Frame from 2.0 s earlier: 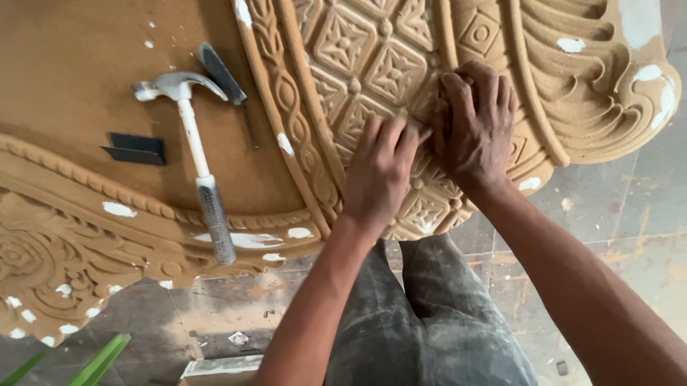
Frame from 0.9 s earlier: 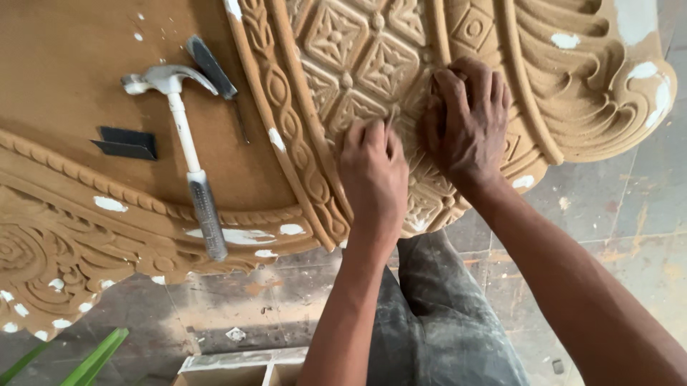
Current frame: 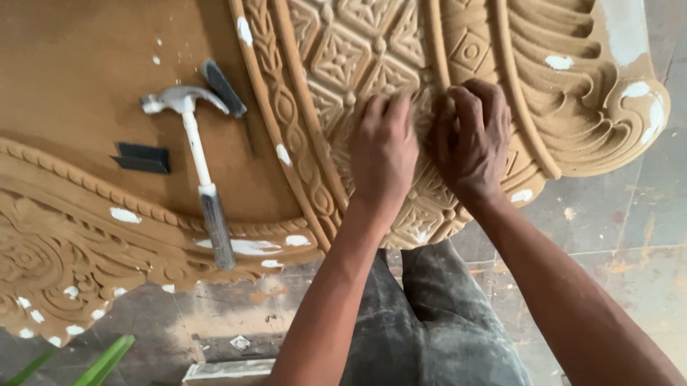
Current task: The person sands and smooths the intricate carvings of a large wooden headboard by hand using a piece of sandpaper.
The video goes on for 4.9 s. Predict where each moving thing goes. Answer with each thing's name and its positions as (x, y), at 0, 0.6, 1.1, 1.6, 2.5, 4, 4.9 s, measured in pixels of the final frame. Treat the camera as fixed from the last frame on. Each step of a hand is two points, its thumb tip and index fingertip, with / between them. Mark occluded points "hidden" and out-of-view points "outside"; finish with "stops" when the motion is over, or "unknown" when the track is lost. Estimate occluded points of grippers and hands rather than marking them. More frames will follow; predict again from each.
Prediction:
folded reddish-brown sandpaper with green backing: (413, 96) (411, 95) (420, 77) (408, 118) (407, 82) (321, 111) (335, 96)
left hand: (412, 107)/(406, 102) (406, 103)/(409, 98) (416, 92)/(413, 86) (415, 120)/(411, 118) (415, 77)/(408, 89) (327, 107)/(317, 116) (335, 99)/(327, 99)
right hand: (444, 99)/(452, 89) (504, 20)/(510, 6) (509, 29)/(511, 3) (512, 25)/outside (514, 33)/(512, 6) (525, 16)/outside (521, 12)/outside

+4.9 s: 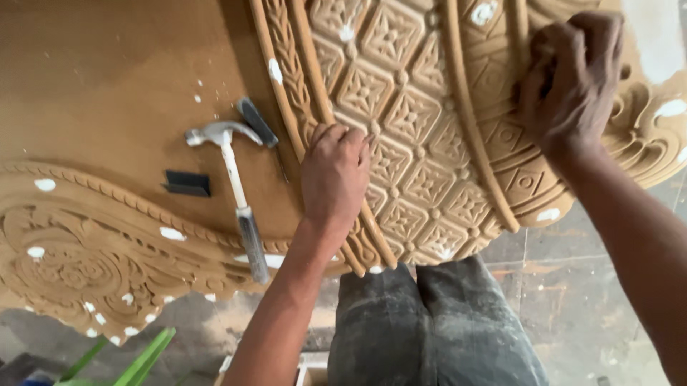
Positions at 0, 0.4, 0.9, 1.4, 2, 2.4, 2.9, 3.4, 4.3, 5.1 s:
folded reddish-brown sandpaper with green backing: (367, 142) (366, 131) (376, 159) (374, 173) (387, 100) (401, 101) (382, 124) (385, 93) (384, 101) (348, 96)
left hand: (366, 145)/(359, 144) (369, 133)/(361, 137) (380, 163)/(371, 153) (377, 179)/(371, 172) (390, 101)/(383, 99) (398, 106)/(392, 109) (382, 125)/(378, 129) (397, 98)/(391, 110) (390, 103)/(384, 109) (347, 96)/(339, 97)
right hand: (553, 63)/(548, 45) (557, 65)/(551, 54) (559, 79)/(556, 60) (556, 80)/(554, 65) (564, 72)/(562, 58) (555, 74)/(557, 57) (556, 68)/(556, 59) (556, 76)/(556, 64) (560, 69)/(558, 57) (562, 77)/(558, 61)

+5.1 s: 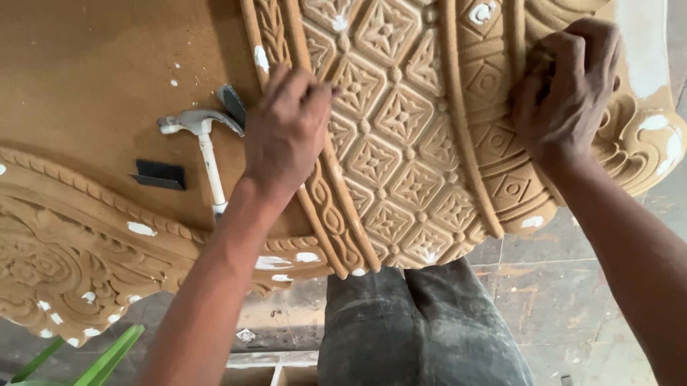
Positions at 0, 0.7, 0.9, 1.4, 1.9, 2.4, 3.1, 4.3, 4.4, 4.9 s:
folded reddish-brown sandpaper with green backing: (334, 91) (383, 133) (409, 106) (381, 75) (409, 68) (418, 50) (431, 48) (382, 77) (385, 76) (425, 75)
left hand: (332, 91)/(324, 93) (379, 143)/(379, 130) (401, 116)/(400, 107) (386, 82)/(377, 77) (409, 72)/(401, 73) (408, 62)/(408, 62) (419, 58)/(421, 44) (382, 78)/(377, 76) (388, 74)/(383, 71) (421, 87)/(415, 77)

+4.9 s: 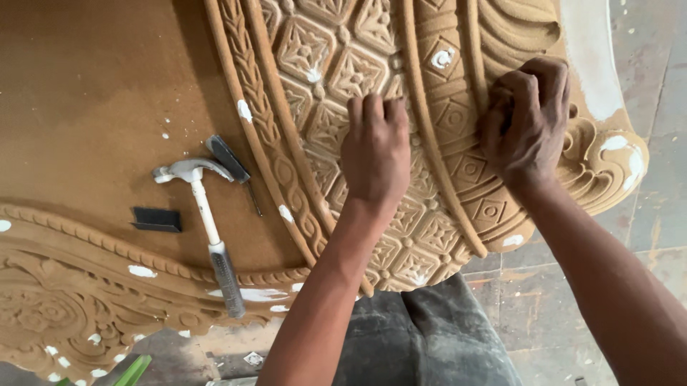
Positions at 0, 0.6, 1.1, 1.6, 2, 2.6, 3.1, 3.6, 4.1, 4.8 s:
folded reddish-brown sandpaper with green backing: (399, 102) (410, 91) (362, 108) (310, 127) (321, 127) (319, 98) (321, 202) (373, 181) (407, 178) (360, 104)
left hand: (397, 113)/(391, 104) (402, 103)/(403, 83) (348, 111)/(351, 110) (315, 124)/(309, 130) (313, 127)/(312, 132) (320, 104)/(311, 112) (284, 183)/(275, 177) (372, 213)/(358, 210) (395, 211)/(381, 192) (373, 151)/(340, 126)
right hand: (507, 99)/(507, 89) (506, 100)/(508, 89) (517, 95)/(517, 92) (516, 104)/(519, 96) (518, 104)/(520, 95) (520, 96)/(521, 92) (350, 238)/(345, 194) (373, 176)/(362, 151) (412, 188)/(408, 174) (365, 123)/(364, 109)

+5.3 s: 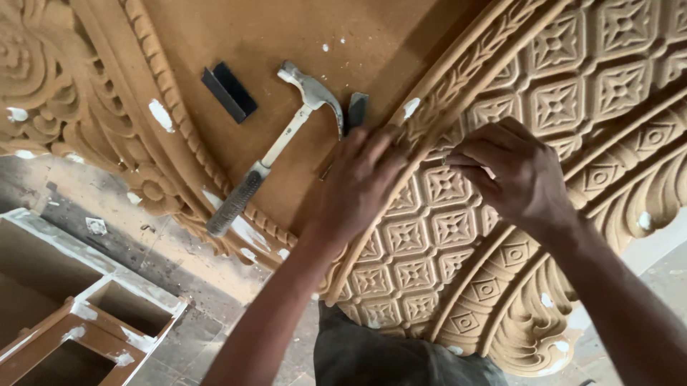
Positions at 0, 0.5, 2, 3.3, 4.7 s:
folded reddish-brown sandpaper with green backing: (449, 160) (429, 161) (417, 161) (465, 157) (497, 153)
left hand: (398, 170)/(411, 153) (389, 180)/(399, 145) (392, 173)/(398, 144) (418, 138)/(431, 119) (420, 136)/(427, 117)
right hand: (456, 165)/(461, 159) (442, 154)/(435, 147) (433, 160)/(423, 156) (485, 160)/(478, 152) (500, 158)/(496, 159)

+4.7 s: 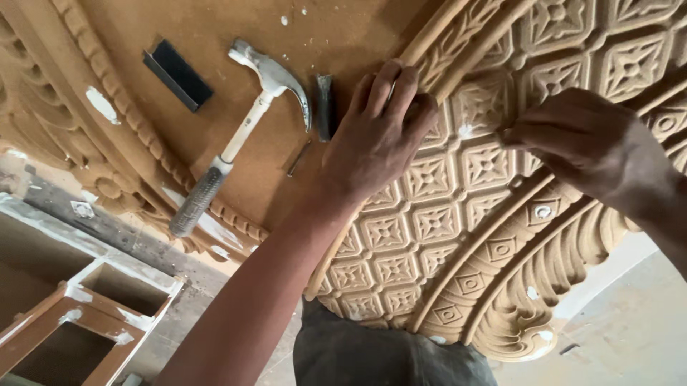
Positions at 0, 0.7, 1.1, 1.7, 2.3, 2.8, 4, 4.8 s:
folded reddish-brown sandpaper with green backing: (503, 136) (513, 125) (536, 123) (574, 139) (546, 128) hidden (614, 85) (636, 97)
right hand: (507, 142)/(502, 143) (537, 132)/(539, 127) (558, 126)/(560, 122) (580, 138)/(578, 136) (572, 133)/(564, 130) (558, 138)/(541, 122) (600, 104)/(583, 103) (634, 112)/(651, 99)

